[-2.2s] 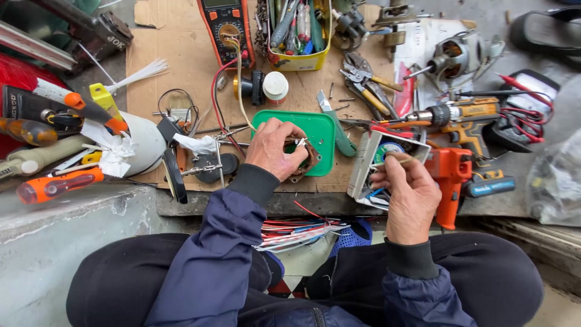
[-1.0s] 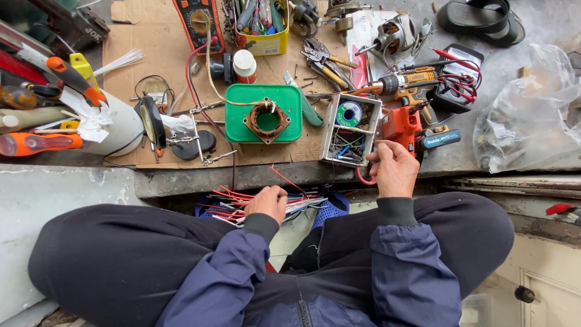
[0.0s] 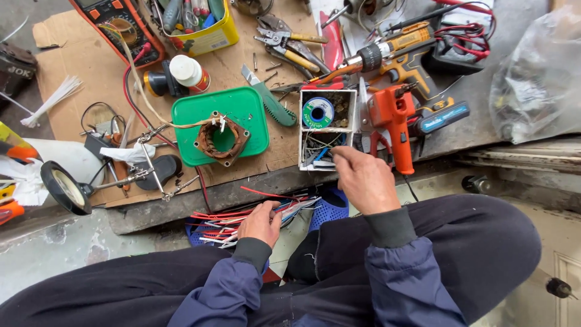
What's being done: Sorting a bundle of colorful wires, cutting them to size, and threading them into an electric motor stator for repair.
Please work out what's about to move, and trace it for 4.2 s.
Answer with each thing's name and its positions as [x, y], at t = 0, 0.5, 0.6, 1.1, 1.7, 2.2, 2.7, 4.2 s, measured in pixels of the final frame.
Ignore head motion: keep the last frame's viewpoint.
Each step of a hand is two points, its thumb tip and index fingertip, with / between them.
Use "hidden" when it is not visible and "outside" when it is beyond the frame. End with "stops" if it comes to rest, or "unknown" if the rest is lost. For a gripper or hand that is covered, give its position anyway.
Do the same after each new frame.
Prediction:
small gray sandpaper piece: [324, 163] [322, 165] [324, 163] [339, 137] [340, 136] [316, 160] [232, 158] hidden
left hand: [278, 215]/[278, 206] [283, 225]/[281, 210] [291, 227]/[290, 216] [318, 186]/[316, 167] [316, 188]/[315, 160] [298, 172]/[300, 157] [213, 162]/[219, 157] outside
right hand: [338, 160]/[333, 153] [332, 169]/[329, 165] [334, 164]/[331, 164] [348, 140]/[343, 139] [349, 138]/[344, 140] [335, 157]/[326, 161] [247, 164]/[244, 159] outside

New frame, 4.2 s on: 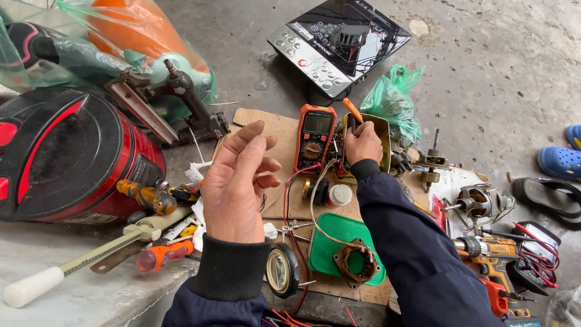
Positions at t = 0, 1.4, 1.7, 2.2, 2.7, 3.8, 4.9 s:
bundle of colorful wire sleeves: [289, 320] outside outside outside outside outside outside
left hand: [261, 142]/[257, 128] outside outside outside outside outside outside
right hand: [351, 135]/[357, 135] outside outside outside outside outside outside

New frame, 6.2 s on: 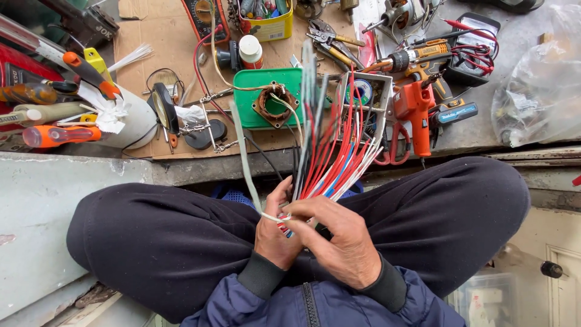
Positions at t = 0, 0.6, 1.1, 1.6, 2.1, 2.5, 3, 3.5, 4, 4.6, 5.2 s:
bundle of colorful wire sleeves: [322, 163] [321, 168] [312, 173] [310, 173] [315, 172] [310, 166] [299, 162] [221, 190] [197, 190] [303, 169] [304, 167]
left hand: [313, 222]/[289, 180] [298, 223]/[279, 183] [294, 223]/[272, 180] [289, 221]/[269, 179] [294, 223]/[260, 190] [309, 221]/[307, 198] [291, 213]/[290, 204] [181, 239]/[180, 230] [150, 230]/[149, 222] [307, 173]/[310, 176] [303, 175]/[305, 172]
right hand: [293, 228]/[287, 215] [346, 172]/[348, 156] [345, 176]/[342, 156] [335, 186]/[336, 178] [332, 184]/[331, 179] [323, 182]/[321, 180] [292, 203]/[289, 199] [451, 106]/[437, 92] [519, 94]/[509, 82] [454, 90]/[435, 97] [392, 146]/[410, 132]

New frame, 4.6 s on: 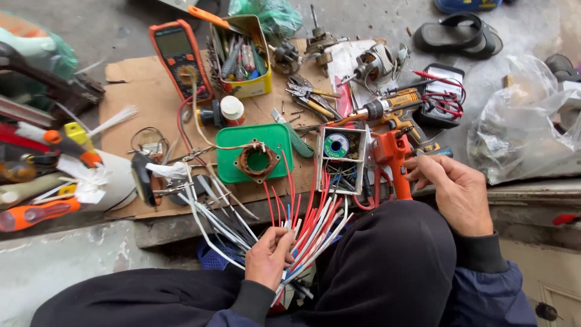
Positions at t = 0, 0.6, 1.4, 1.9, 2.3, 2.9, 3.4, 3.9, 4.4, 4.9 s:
bundle of colorful wire sleeves: [286, 232] [288, 226] [276, 220] [274, 218] [279, 216] [285, 215] [282, 213] [287, 210] [283, 210] [276, 216]
red-handled scissors: [373, 180] [385, 184] [518, 277] [321, 236] [313, 234] [317, 235] [313, 235] [311, 239] [309, 237] [309, 233]
left hand: [290, 237]/[294, 239] [287, 236]/[289, 231] [276, 220]/[278, 216] [272, 220]/[274, 214] [282, 225]/[282, 220] [284, 227]/[282, 222] [282, 226]/[272, 220] [287, 223]/[285, 216] [277, 219]/[281, 214] [255, 213]/[263, 204]
right hand: [424, 161]/[408, 165] [375, 198]/[392, 184] [509, 269]/[506, 259] [315, 271]/[336, 236] [314, 266]/[334, 243] [317, 265]/[338, 247] [312, 263]/[335, 246] [316, 268]/[332, 248] [319, 266]/[334, 251] [314, 264]/[321, 252]

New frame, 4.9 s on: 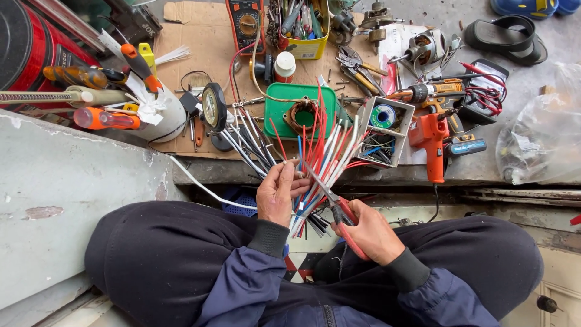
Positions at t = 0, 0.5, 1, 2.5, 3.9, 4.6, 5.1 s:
bundle of colorful wire sleeves: [309, 173] [302, 173] [299, 172] [299, 172] [297, 175] [292, 181] [296, 184]
red-handled scissors: [332, 199] [335, 215] [342, 204] [334, 194] [332, 195] [332, 198] [330, 200]
right hand: [335, 227]/[342, 218] [331, 244]/[347, 232] [351, 235]/[362, 215] [344, 220]/[350, 205] [345, 219]/[357, 203] [346, 221]/[357, 210] [346, 224]/[355, 211]

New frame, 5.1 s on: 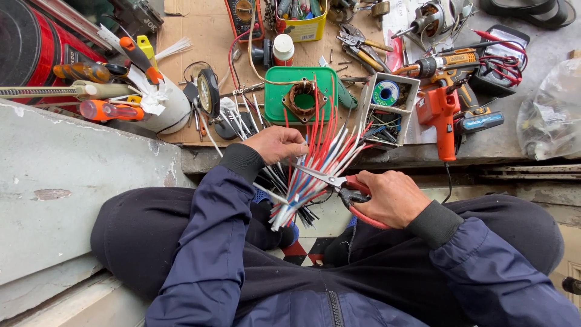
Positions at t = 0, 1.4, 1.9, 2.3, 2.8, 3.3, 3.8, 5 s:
bundle of colorful wire sleeves: [304, 168] [311, 191] stops
red-handled scissors: [338, 183] [334, 137] [325, 163] stops
short white sleeve piece: [301, 153] [305, 130] [306, 135] [313, 131] [314, 122] [328, 92] [315, 101] [309, 105]
left hand: [303, 150]/[303, 151] [302, 135]/[300, 133] [310, 141]/[305, 133] [310, 133]/[306, 125] [313, 128]/[306, 121] [296, 102]/[291, 92] [293, 107]/[291, 99] [290, 102]/[290, 95]
right hand: [354, 205]/[364, 192] [337, 154]/[351, 156] [312, 128]/[312, 128] [320, 130]/[319, 124] [321, 122]/[320, 117] [332, 94]/[329, 93] [322, 100]/[318, 102] [316, 103]/[314, 106]

